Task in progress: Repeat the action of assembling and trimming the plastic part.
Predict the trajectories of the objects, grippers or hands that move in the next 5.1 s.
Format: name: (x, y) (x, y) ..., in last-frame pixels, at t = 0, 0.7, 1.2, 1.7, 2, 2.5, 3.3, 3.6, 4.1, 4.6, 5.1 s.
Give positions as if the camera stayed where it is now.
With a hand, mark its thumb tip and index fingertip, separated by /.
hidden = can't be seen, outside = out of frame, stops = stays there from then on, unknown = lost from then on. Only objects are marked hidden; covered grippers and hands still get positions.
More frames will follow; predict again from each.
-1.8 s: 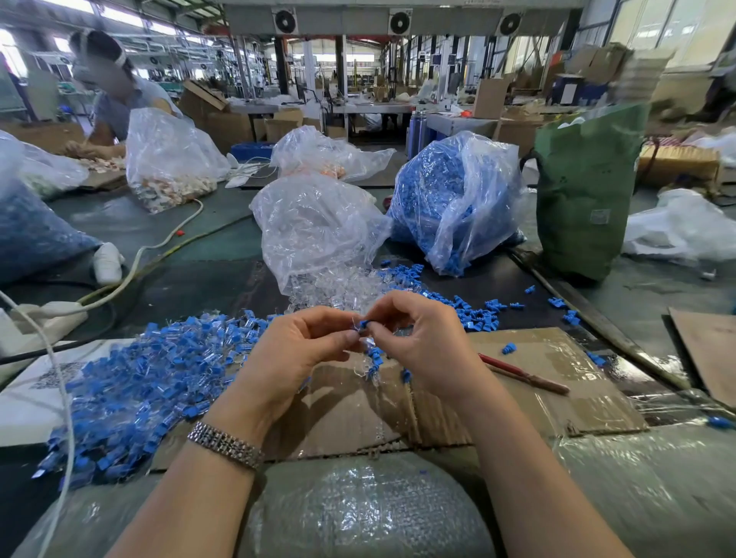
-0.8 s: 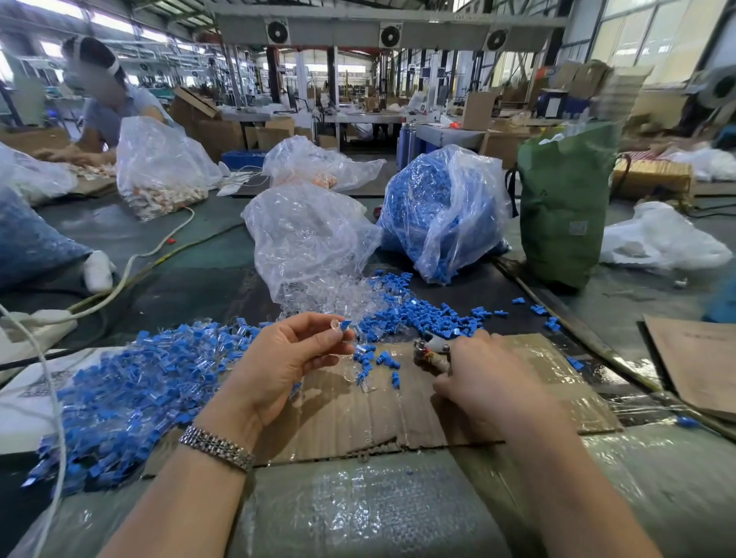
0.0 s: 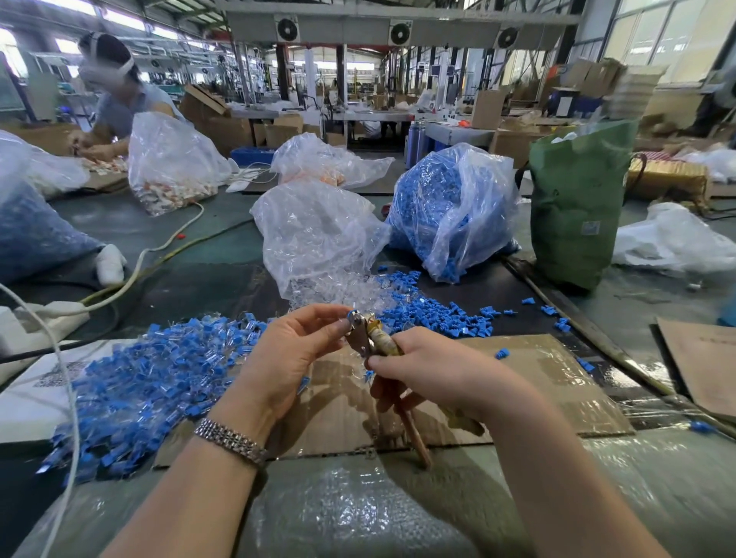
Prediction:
red-handled cutting pliers: (389, 362) (435, 348) (514, 383) (514, 383) (514, 383) (440, 346) (395, 357) (391, 365) (447, 342) (498, 377) (498, 377)
small blue plastic part: hidden hidden hidden (375, 321) (368, 328) (363, 330) (351, 314) (352, 325) hidden hidden hidden
left hand: (351, 324)/(354, 310) (293, 328)/(297, 313) (366, 362)/(367, 359) (356, 333)/(367, 323) (357, 333)/(369, 323) (357, 338)/(367, 326) (345, 324)/(352, 309) (350, 332)/(359, 317) (301, 334)/(310, 320) (391, 387)/(383, 379) (356, 341)/(358, 341)
right hand: (370, 360)/(376, 378) (418, 350)/(448, 360) (392, 371)/(408, 369) (385, 324)/(379, 322) (376, 324)/(370, 322) (413, 355)/(445, 336) (377, 366)/(379, 384) (362, 358)/(375, 390) (430, 349)/(454, 358) (392, 351)/(401, 346) (382, 333)/(385, 332)

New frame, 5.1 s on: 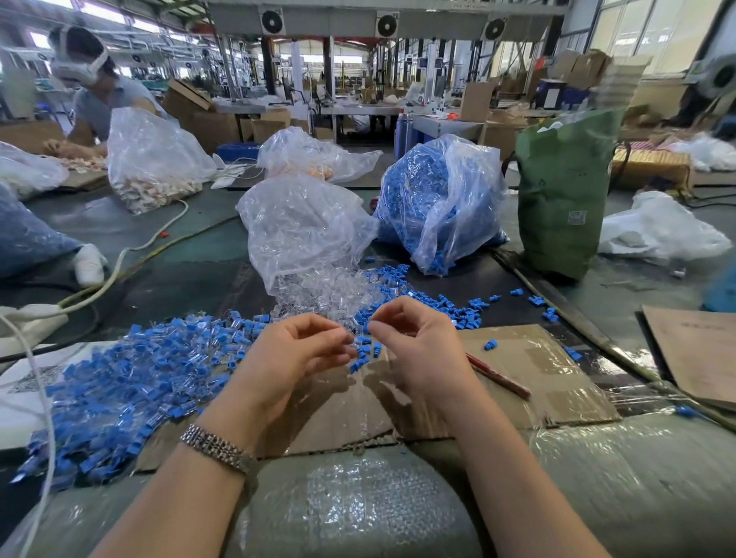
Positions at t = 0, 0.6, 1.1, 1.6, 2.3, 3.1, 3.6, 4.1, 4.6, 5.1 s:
red-handled cutting pliers: (483, 368) (483, 368) (483, 368) (483, 368) (379, 353) (366, 363) (427, 340) (479, 364) stops
small blue plastic part: hidden (349, 330) (348, 332) (349, 329) (326, 303) (333, 318) hidden hidden hidden hidden
small clear plastic part: (351, 336) (344, 327) (342, 328) (339, 328) (332, 312) hidden hidden hidden hidden hidden
left hand: (342, 336)/(344, 336) (341, 332)/(352, 331) (341, 346)/(350, 329) (341, 340)/(349, 329) (323, 319)/(325, 303) (330, 329)/(334, 318) (334, 336)/(353, 311) (353, 350)/(359, 339) (349, 341)/(343, 349) (343, 336)/(336, 343)
right hand: (368, 328)/(371, 326) (354, 330)/(353, 332) (355, 331)/(353, 333) (376, 320)/(378, 314) (381, 368)/(375, 377) (339, 348)/(356, 386) (420, 349)/(446, 346) (376, 339)/(366, 341) (374, 316)/(377, 320) (356, 325)/(350, 318)

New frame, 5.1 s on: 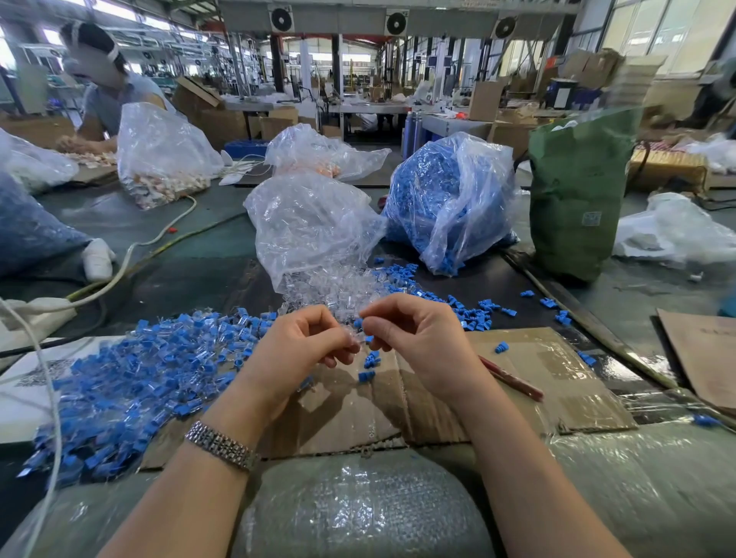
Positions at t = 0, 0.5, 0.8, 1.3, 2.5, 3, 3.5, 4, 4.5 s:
red-handled cutting pliers: (496, 370) (496, 370) (496, 370) (496, 370) (379, 357) (380, 361) (438, 345) (483, 360) (483, 360)
small blue plastic part: (358, 324) (355, 333) (360, 328) (360, 329) (341, 308) (342, 315) hidden hidden hidden
left hand: (353, 336)/(346, 343) (354, 349)/(351, 332) (356, 338)/(368, 326) (355, 338)/(365, 323) (340, 319)/(346, 304) (342, 324)/(349, 307) (321, 330)/(339, 302) (349, 340)/(348, 339) (336, 335)/(342, 330)
right hand: (366, 325)/(360, 318) (364, 332)/(357, 326) (366, 329)/(362, 326) (366, 326)/(364, 311) (371, 358)/(376, 372) (349, 343)/(372, 374) (419, 351)/(457, 339) (380, 343)/(368, 346) (361, 351)/(356, 350)

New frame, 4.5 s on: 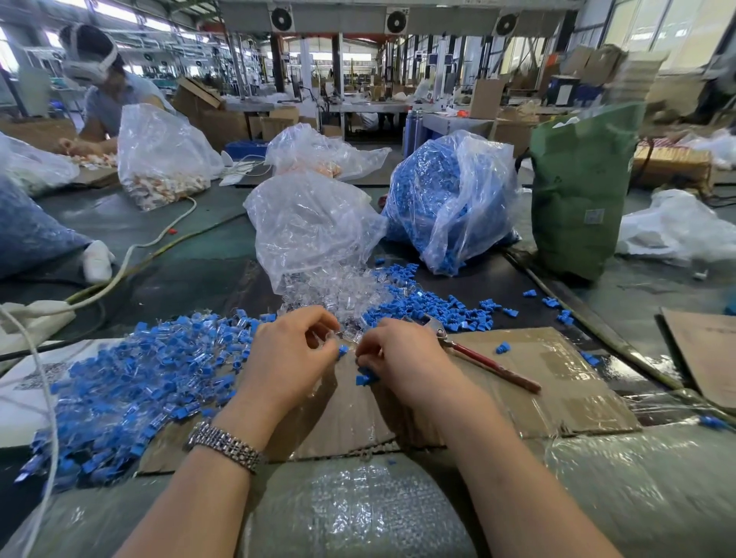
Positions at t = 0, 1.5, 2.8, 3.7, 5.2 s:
red-handled cutting pliers: (483, 360) (431, 334) (372, 360) (507, 374) (507, 374)
small clear plastic part: (335, 336) (340, 320) hidden hidden hidden
left hand: (334, 336)/(341, 332) (343, 332)/(348, 319) (339, 326)/(344, 310) (329, 336)/(326, 332) (341, 340)/(349, 328)
right hand: (360, 352)/(356, 351) (409, 347)/(442, 328) (346, 348)/(366, 383) (383, 333)/(384, 311) (350, 328)/(348, 328)

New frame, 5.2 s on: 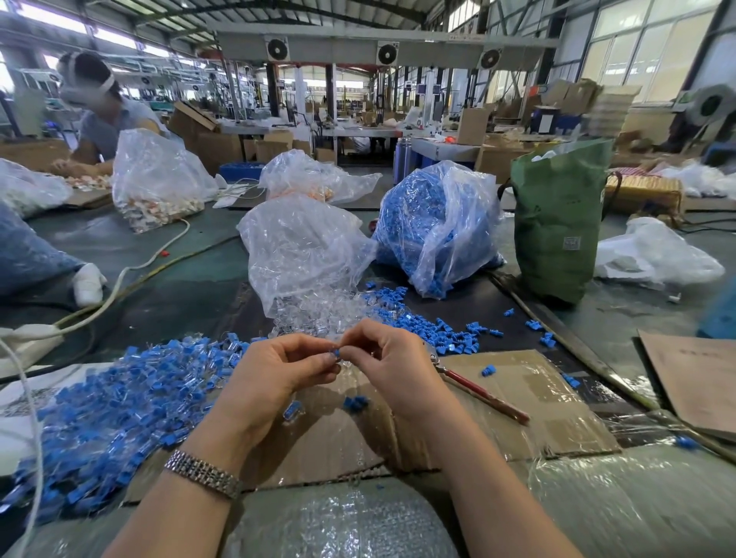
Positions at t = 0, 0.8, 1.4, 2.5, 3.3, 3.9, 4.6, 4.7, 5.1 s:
red-handled cutting pliers: (474, 390) (424, 373) (368, 381) (422, 367) (476, 393) (476, 393) (476, 393) (476, 393) (419, 370)
small blue plastic part: (337, 353) (333, 339) (324, 331) hidden hidden hidden hidden hidden hidden
small blue plastic part: hidden hidden hidden hidden hidden (347, 333) (337, 339) stops
left hand: (331, 363)/(339, 351) (323, 353)/(332, 337) (318, 344)/(326, 327) (301, 348)/(320, 333) (336, 359)/(340, 353) (331, 355)/(335, 333) (331, 348)/(339, 335) (330, 348)/(338, 335) (328, 345)/(334, 329)
right hand: (340, 351)/(338, 351) (416, 395)/(448, 365) (364, 392)/(367, 408) (416, 376)/(440, 375) (376, 352)/(367, 355) (354, 330)/(351, 332) (342, 338)/(340, 335) (348, 333)/(357, 323) (423, 383)/(441, 384)

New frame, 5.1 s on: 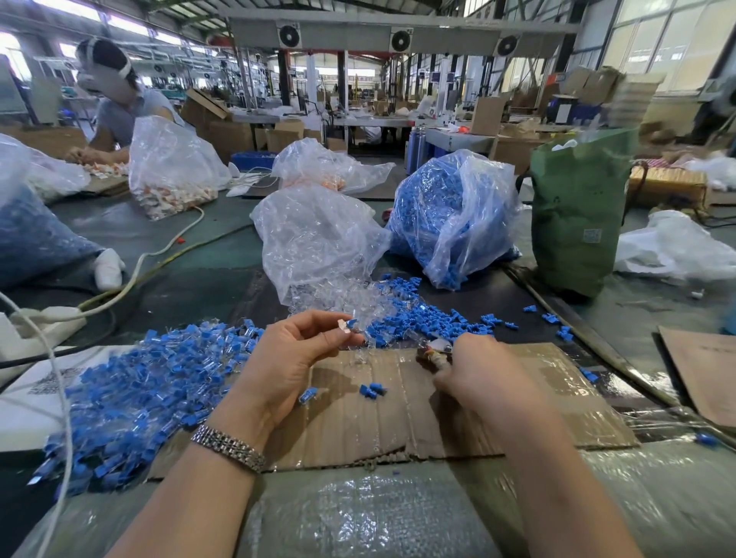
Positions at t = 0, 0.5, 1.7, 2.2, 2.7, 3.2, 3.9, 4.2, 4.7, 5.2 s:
red-handled cutting pliers: (438, 360) (386, 358) (514, 394) (514, 394) (514, 394) (514, 394) (514, 394) (514, 394) (447, 368) (414, 348)
small blue plastic part: hidden hidden hidden hidden hidden (361, 317) (354, 331) (356, 329) (353, 324) (339, 308)
small clear plastic part: hidden hidden hidden hidden (344, 346) (340, 327) (350, 329) (355, 323) (358, 330) (343, 315)
left hand: (347, 333)/(352, 317) (343, 328)/(347, 314) (367, 348)/(379, 333) (359, 352)/(363, 346) (342, 338)/(340, 332) (335, 325)/(336, 318) (349, 342)/(356, 329) (349, 339)/(358, 327) (342, 334)/(350, 322) (332, 322)/(344, 309)
right hand: (438, 373)/(458, 375) (370, 363)/(378, 377) (412, 336)/(416, 320) (393, 346)/(378, 347) (386, 328)/(382, 318) (370, 319)/(366, 309) (365, 329)/(356, 325) (364, 326)/(355, 314) (445, 385)/(459, 375) (403, 364)/(408, 376)

